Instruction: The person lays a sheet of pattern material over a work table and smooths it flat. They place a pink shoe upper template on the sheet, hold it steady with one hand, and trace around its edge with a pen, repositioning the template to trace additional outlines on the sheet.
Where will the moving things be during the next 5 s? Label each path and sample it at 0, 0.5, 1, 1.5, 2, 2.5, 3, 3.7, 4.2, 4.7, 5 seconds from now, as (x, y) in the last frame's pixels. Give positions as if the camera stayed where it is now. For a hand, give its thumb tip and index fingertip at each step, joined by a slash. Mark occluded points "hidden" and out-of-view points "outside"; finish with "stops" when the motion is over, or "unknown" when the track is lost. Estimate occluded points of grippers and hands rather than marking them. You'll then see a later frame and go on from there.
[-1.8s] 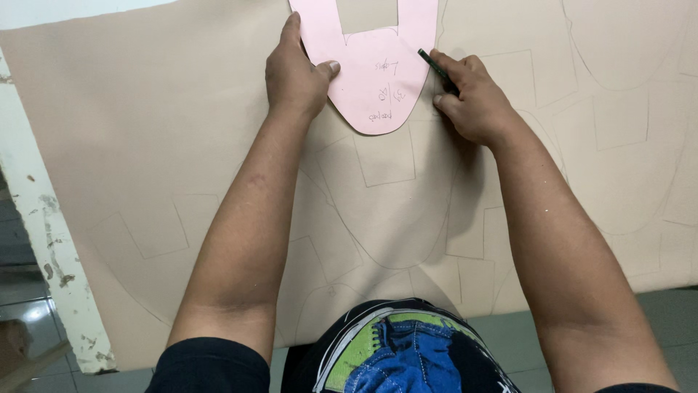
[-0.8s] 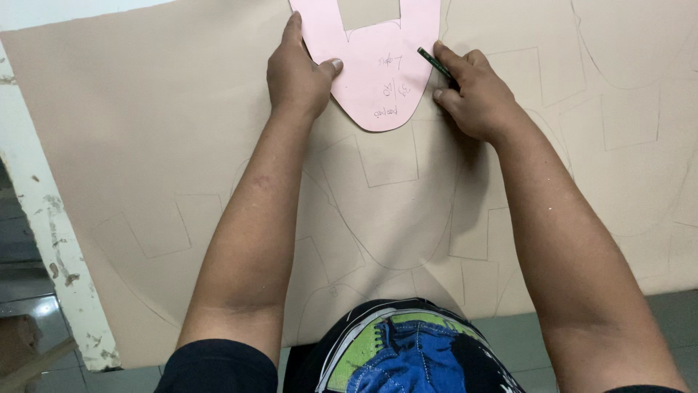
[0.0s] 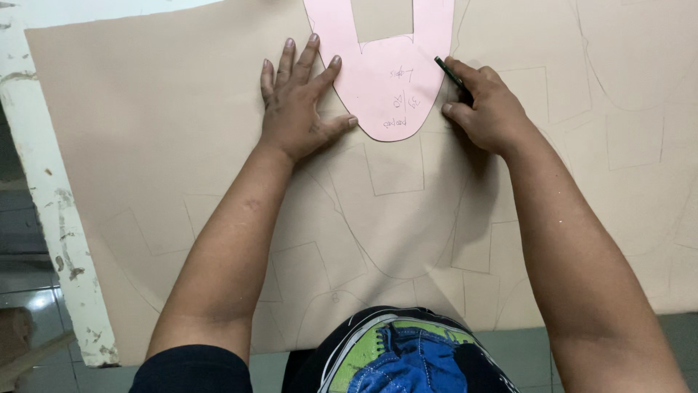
pink shoe upper template: (388, 69) (389, 75) (388, 74) (388, 75) (388, 74) (389, 70) (391, 72) (391, 76) (391, 83) (386, 81) (383, 81)
dark green pen: (454, 77) (456, 81) (453, 83) (455, 85) (451, 85) (452, 86) (456, 86) (463, 88) (458, 112) (452, 114) (452, 111)
left hand: (359, 128)/(339, 64) (358, 129)/(337, 68) (349, 121)/(329, 54) (349, 122)/(333, 59) (346, 118)/(331, 56) (349, 118)/(333, 57) (355, 119)/(338, 63) (353, 123)/(333, 63) (351, 132)/(326, 71) (342, 136)/(322, 78) (348, 134)/(320, 78)
right hand: (448, 108)/(450, 62) (450, 113)/(450, 66) (450, 111)/(446, 69) (450, 112)/(448, 71) (450, 112)/(448, 71) (450, 112)/(446, 69) (453, 113)/(450, 70) (453, 118)/(456, 73) (453, 133)/(449, 92) (448, 133)/(444, 93) (447, 132)/(444, 94)

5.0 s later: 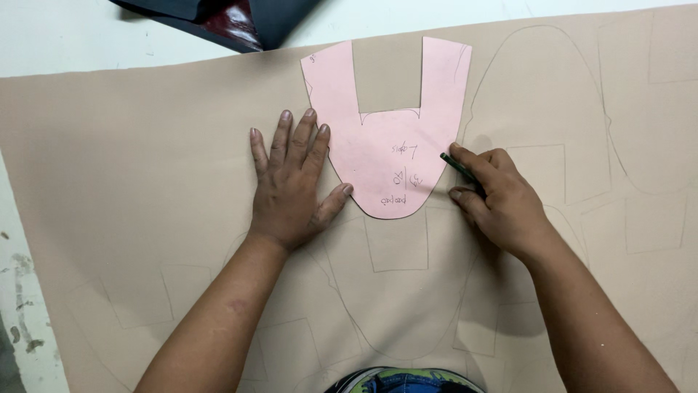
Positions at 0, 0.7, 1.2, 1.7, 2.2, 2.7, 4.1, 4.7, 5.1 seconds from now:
pink shoe upper template: (389, 136) (392, 133) (394, 132) (394, 132) (397, 131) (407, 123) (396, 121) (411, 225) (413, 261)
dark green pen: (461, 170) (459, 170) (463, 168) (464, 167) (467, 164) (478, 150) (479, 90) (451, 247) (460, 309)
left hand: (350, 189)/(322, 130) (357, 189)/(327, 130) (358, 188)/(328, 128) (357, 185)/(329, 128) (360, 184)/(331, 127) (365, 165)/(340, 113) (345, 152)/(336, 114) (332, 170)/(337, 126) (116, 214)/(121, 181)
right hand: (455, 193)/(453, 151) (457, 190)/(453, 146) (458, 188)/(455, 144) (460, 188)/(455, 144) (461, 188)/(457, 146) (466, 178)/(469, 131) (443, 110)/(452, 114) (429, 253)/(440, 252) (428, 301)/(449, 299)

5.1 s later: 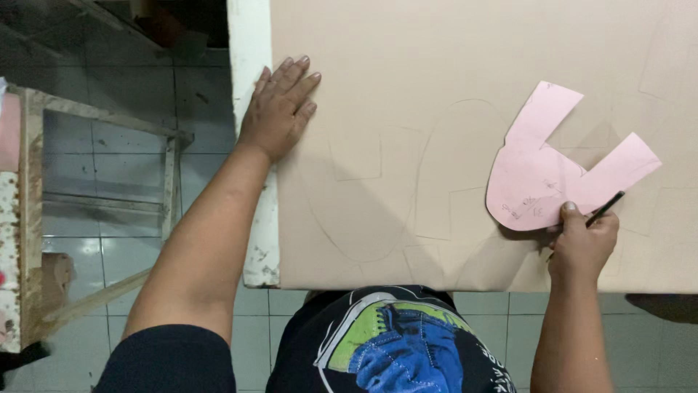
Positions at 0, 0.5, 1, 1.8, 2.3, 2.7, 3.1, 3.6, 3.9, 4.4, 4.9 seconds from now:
pink shoe upper template: (551, 175) (406, 112) (348, 54) (347, 55) (346, 54) (347, 56) (347, 56) (349, 56) (349, 56) (347, 55) (351, 52)
dark green pen: (602, 211) (468, 122) (410, 48) (405, 47) (403, 39) (408, 39) (407, 40) (405, 42) (403, 44) (401, 45) outside
left hand: (312, 103)/(318, 75) (296, 99)/(299, 75) (301, 94)/(292, 60) (298, 93)/(293, 57) (302, 93)/(294, 60) (302, 95)/(297, 65) (302, 95)/(296, 64) (303, 94)/(299, 62) (302, 93)/(297, 60) (302, 95)/(298, 63) (338, 101)/(329, 78)
right hand: (568, 206)/(586, 206) (441, 131)/(446, 126) (387, 66)/(400, 64) (386, 71)/(408, 60) (388, 70)/(405, 64) (392, 71)/(407, 66) (390, 69)/(405, 66) (391, 72)/(407, 69) (392, 72)/(406, 68) (390, 72)/(407, 68) outside/(361, 12)

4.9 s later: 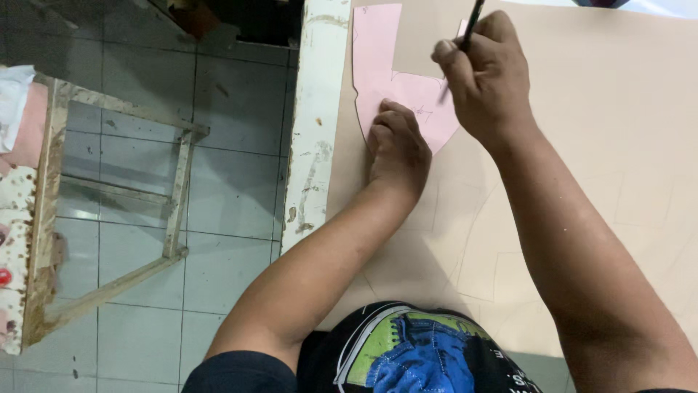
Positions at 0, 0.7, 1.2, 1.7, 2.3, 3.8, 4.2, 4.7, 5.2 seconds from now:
pink shoe upper template: (418, 94) (436, 98) (417, 95) (420, 95) (415, 97) (406, 96) (408, 96) (408, 97) (430, 94)
dark green pen: (468, 33) (357, 37) hidden hidden (473, 47) (433, 176) (382, 147) (486, 27) (582, 40)
left hand: (395, 140)/(389, 117) (413, 125)/(408, 90) (378, 105)/(382, 39) (378, 88)/(379, 44) (369, 113)/(393, 58) (381, 137)/(371, 60) (373, 105)/(367, 76) (362, 88)/(371, 62) (363, 80)/(345, 30)
right hand: (439, 54)/(447, 66) (346, 62)/(361, 60) unknown

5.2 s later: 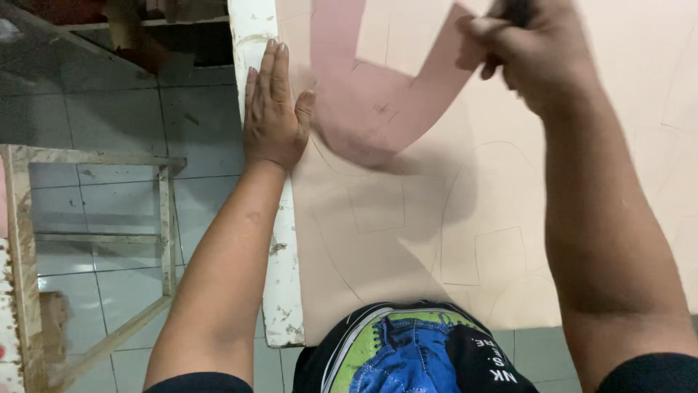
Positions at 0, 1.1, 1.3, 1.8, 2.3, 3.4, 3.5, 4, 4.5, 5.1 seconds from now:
pink shoe upper template: (380, 93) (498, 72) (499, 71) (501, 72) (504, 67) (508, 72) stops
dark green pen: (515, 13) (580, 98) (578, 96) (577, 97) (571, 93) (587, 90) (585, 90) (587, 109) stops
left hand: (312, 90)/(283, 44) (431, 159)/(428, 129) (428, 158)/(428, 130) (429, 154)/(426, 123) (431, 152)/(434, 118) (437, 154)/(439, 124) (438, 153)/(439, 123) (439, 153)/(436, 120) (437, 154)/(438, 127) (434, 155)/(432, 124)
right hand: (478, 31)/(487, 32) (554, 129)/(564, 114) (554, 125)/(562, 110) (555, 124)/(564, 105) (561, 120)/(565, 108) (567, 120)/(569, 104) (567, 120)/(569, 104) (569, 140)/(569, 109) (568, 138)/(565, 108) (564, 139)/(562, 107)

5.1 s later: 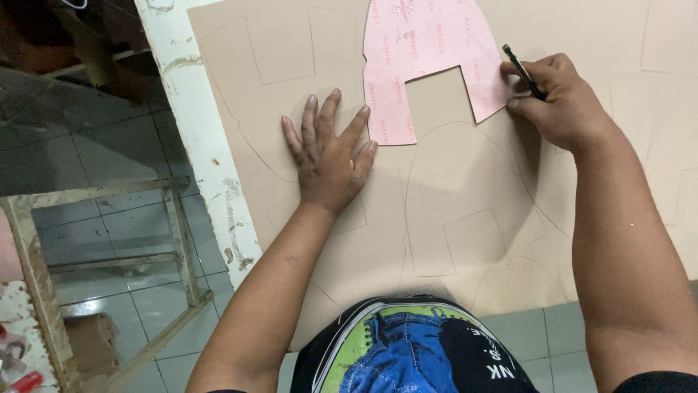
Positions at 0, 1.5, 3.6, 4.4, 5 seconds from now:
pink shoe upper template: (429, 49) (431, 49) (437, 33) (441, 41) (435, 47)
dark green pen: (522, 72) (524, 73) hidden (543, 119) (513, 89)
left hand: (373, 146)/(366, 115) (378, 129)/(374, 53) (390, 71)/(459, 29) (416, 84)/(464, 53) (385, 71)/(429, 24)

